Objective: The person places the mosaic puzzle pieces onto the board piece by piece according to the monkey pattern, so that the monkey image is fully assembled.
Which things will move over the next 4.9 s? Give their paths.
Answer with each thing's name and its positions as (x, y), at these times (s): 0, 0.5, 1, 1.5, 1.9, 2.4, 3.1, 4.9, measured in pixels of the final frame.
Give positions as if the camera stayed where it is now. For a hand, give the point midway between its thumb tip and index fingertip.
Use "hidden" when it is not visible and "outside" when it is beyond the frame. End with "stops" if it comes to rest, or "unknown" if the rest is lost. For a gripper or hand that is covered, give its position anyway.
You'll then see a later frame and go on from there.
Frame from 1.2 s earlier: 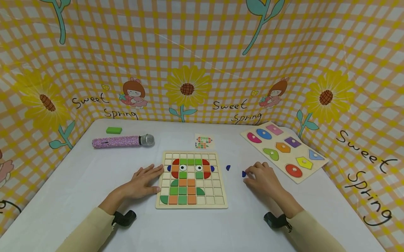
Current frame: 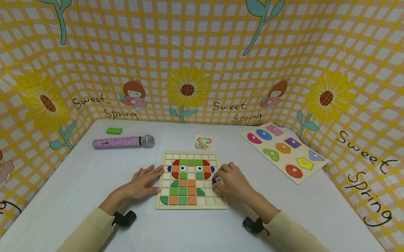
blue semicircle mosaic piece: (215, 181) (183, 188) (168, 189) (166, 189) stops
right hand: (224, 182) (193, 188) (178, 189) (176, 190) (177, 193) (177, 193) (223, 171) (235, 171)

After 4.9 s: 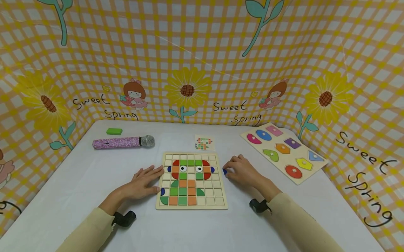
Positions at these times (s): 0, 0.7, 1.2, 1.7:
blue semicircle mosaic piece: (225, 172) (216, 175) (182, 182) (166, 181)
right hand: (235, 172) (225, 175) (193, 182) (177, 181)

